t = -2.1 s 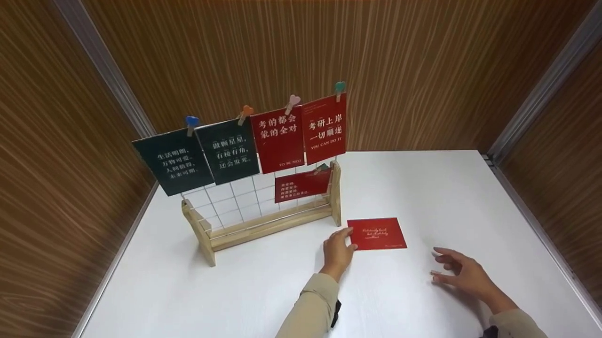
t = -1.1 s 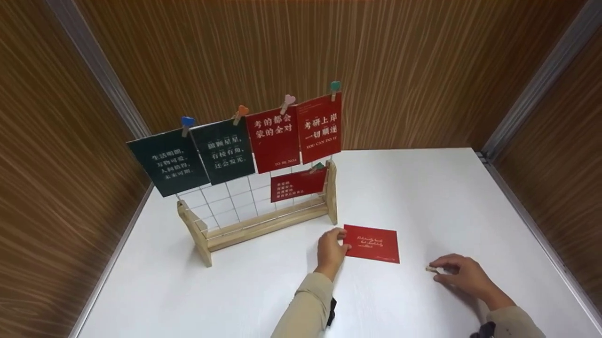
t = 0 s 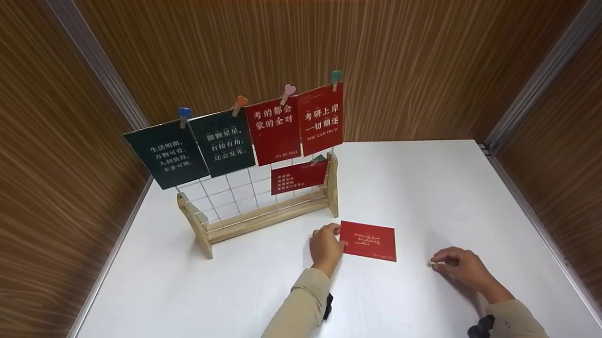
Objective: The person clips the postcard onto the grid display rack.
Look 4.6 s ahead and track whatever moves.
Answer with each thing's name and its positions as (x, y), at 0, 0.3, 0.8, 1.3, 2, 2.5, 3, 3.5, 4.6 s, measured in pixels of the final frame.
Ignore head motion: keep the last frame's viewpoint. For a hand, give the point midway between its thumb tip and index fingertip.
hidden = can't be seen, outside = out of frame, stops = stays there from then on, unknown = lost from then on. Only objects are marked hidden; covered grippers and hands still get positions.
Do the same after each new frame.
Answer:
red postcard with cursive script: (368, 240) (367, 241) (367, 246) (368, 246) (367, 248) (367, 248) (369, 251) (365, 250) (361, 254)
small wooden clothespin: (434, 265) (433, 265) (434, 264) (435, 264) (434, 264) (435, 264) (435, 260) (431, 250) (412, 235)
left hand: (348, 232) (345, 234) (344, 236) (344, 237) (348, 237) (347, 237) (347, 239) (344, 238) (339, 243)
right hand: (436, 262) (436, 261) (436, 261) (436, 261) (437, 261) (436, 261) (437, 257) (433, 248) (414, 234)

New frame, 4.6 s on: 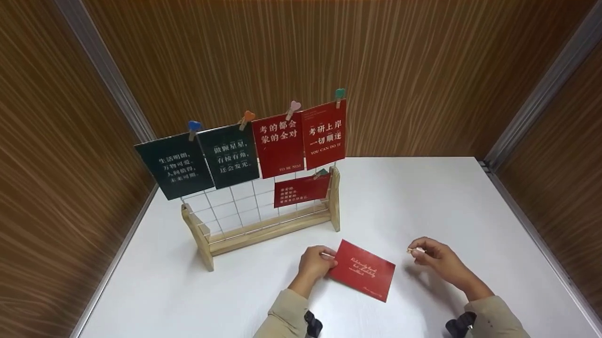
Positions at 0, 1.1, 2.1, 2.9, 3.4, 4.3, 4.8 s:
red postcard with cursive script: (362, 269) (314, 264) (273, 247) (252, 233) (244, 228) (237, 217) (234, 212)
small wooden clothespin: (414, 251) (374, 245) (340, 238) (315, 229) (298, 214) (274, 197) (271, 190)
left hand: (340, 258) (292, 261) (250, 251) (230, 241) (224, 238) (215, 227) (213, 221)
right hand: (415, 250) (378, 242) (346, 236) (319, 225) (305, 211) (283, 193) (280, 186)

